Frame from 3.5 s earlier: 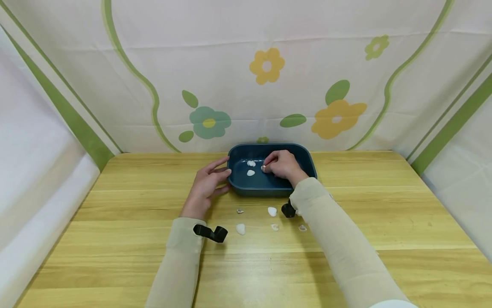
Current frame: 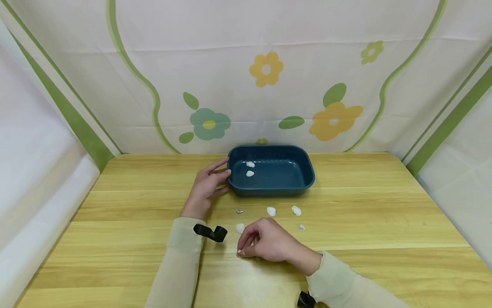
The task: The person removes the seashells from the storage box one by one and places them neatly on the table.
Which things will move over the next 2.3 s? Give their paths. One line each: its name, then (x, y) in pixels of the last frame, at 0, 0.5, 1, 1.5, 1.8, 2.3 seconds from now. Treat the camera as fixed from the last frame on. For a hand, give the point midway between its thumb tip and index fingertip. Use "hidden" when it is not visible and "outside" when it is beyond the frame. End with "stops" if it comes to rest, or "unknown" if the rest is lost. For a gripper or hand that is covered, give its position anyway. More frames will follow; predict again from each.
right hand: (239, 256) (240, 256) (240, 256) (246, 227) (250, 206) (252, 172)

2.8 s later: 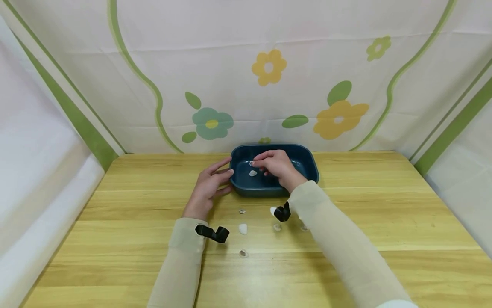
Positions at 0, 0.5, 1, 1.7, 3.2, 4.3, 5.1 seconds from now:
round white seashell: (253, 173) (253, 173) (253, 173) (251, 173) (251, 175) (251, 152) (267, 215)
right hand: (252, 163) (251, 165) (250, 169) (251, 173) (248, 174) (252, 149) (269, 214)

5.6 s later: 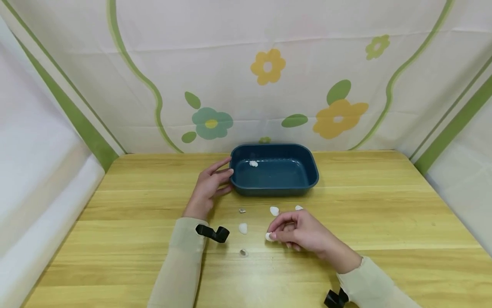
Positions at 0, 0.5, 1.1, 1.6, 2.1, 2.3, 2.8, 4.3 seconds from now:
round white seashell: (270, 237) (273, 244) (280, 247) stops
right hand: (270, 238) (273, 244) (279, 248) (279, 248) (280, 248) (280, 248) (280, 247) (266, 194)

